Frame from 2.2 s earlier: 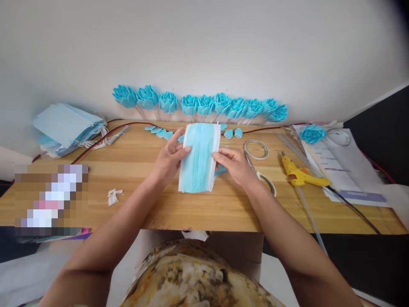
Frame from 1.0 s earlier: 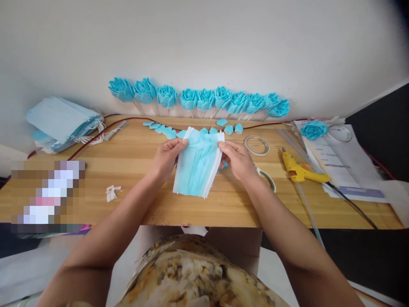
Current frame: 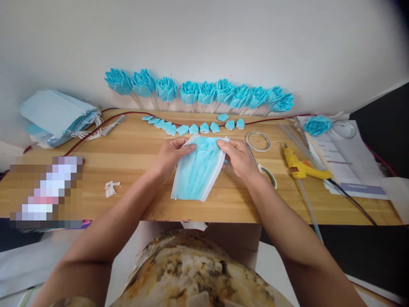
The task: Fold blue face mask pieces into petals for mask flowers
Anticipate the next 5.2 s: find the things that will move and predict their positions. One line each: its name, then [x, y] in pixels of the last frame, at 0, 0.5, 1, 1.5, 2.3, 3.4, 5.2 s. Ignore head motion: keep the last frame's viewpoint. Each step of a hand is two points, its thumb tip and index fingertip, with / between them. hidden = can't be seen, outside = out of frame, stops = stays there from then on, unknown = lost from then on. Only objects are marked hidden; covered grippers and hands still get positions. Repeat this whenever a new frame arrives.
blue pleated face mask: [199, 168] [197, 154] [196, 146] [205, 126] [207, 133] [212, 143] [201, 144]
left hand: [199, 146]/[194, 150] [192, 134]/[191, 147] [190, 135]/[188, 141] [200, 143]/[195, 143] [201, 146]/[200, 144] [203, 157]/[198, 157] [189, 133]/[185, 150]
right hand: [216, 140]/[220, 158] [211, 144]/[216, 159] [216, 141]/[214, 159] [211, 143]/[217, 153] [216, 141]/[215, 148] [253, 117]/[225, 128] [221, 138]/[223, 148]

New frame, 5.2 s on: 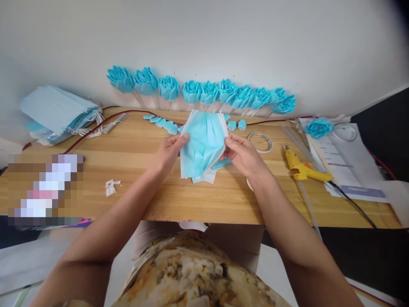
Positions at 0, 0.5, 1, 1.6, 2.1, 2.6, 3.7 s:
blue pleated face mask: [204, 143] [206, 150] [205, 150] [202, 158] [197, 153] [200, 143] [210, 137]
left hand: [191, 133]/[187, 150] [209, 157]/[208, 152] [213, 163]/[212, 159] [207, 150]/[208, 151] [201, 142]/[200, 144] [204, 146]/[205, 143] [204, 147]/[204, 140]
right hand: [224, 139]/[225, 148] [219, 142]/[213, 145] [221, 138]/[221, 147] [215, 145]/[215, 152] [218, 143]/[215, 154] [211, 147]/[213, 152] [211, 151]/[211, 152]

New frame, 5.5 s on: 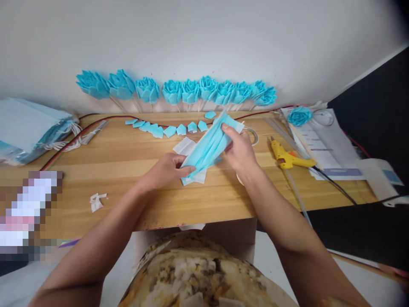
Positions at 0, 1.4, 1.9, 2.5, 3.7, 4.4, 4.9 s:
blue pleated face mask: [209, 146] [189, 139] [187, 139] [197, 145] [191, 150] [186, 150] [185, 151]
left hand: [196, 170]/[187, 175] [192, 153]/[187, 155] [190, 151]/[186, 154] [199, 165]/[192, 164] [179, 139]/[179, 155] [186, 145]/[184, 149] [188, 146]/[188, 149]
right hand: [220, 123]/[220, 125] [194, 148]/[197, 153] [196, 146]/[199, 151] [201, 141]/[203, 146] [196, 148]/[201, 154] [197, 145]/[200, 150] [196, 149]/[201, 152]

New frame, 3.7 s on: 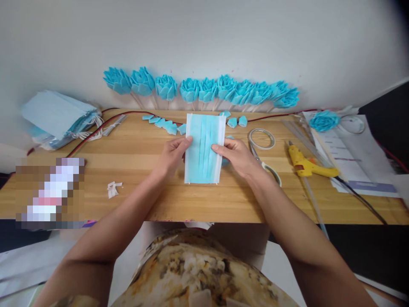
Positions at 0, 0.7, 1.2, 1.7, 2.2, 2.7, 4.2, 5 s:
blue pleated face mask: [204, 148] [200, 148] [199, 149] [200, 150] [203, 155] [213, 153] [192, 153] [198, 155]
left hand: [195, 136]/[192, 152] [201, 142]/[198, 147] [203, 144]/[201, 147] [206, 148]/[201, 147] [209, 153]/[206, 153] [216, 168]/[211, 165] [193, 135]/[191, 136] [202, 144]/[201, 145]
right hand: [210, 146]/[215, 153] [212, 143]/[214, 149] [210, 147]/[214, 151] [213, 144]/[218, 149] [220, 135]/[219, 141] [227, 128]/[225, 133] [198, 164]/[207, 167] [206, 145]/[215, 154]

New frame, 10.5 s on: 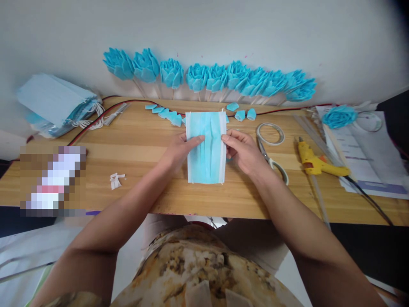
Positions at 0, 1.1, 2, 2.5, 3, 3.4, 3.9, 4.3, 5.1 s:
blue pleated face mask: [206, 148] [204, 148] [209, 148] [210, 147] [211, 149] [210, 149] [211, 148] [213, 158] [227, 135]
left hand: [208, 135]/[206, 138] [209, 138]/[205, 138] [209, 138]/[206, 138] [206, 136]/[206, 140] [211, 140]/[210, 140] [209, 138]/[206, 139] [214, 141]/[212, 141] [219, 156]/[215, 154] [209, 145]/[197, 151]
right hand: [218, 136]/[225, 145] [220, 134]/[223, 145] [214, 144]/[215, 145] [213, 145]/[212, 142] [211, 147]/[208, 144] [211, 147]/[210, 147] [211, 145]/[210, 142] [219, 135]/[219, 140] [249, 115]/[250, 118]

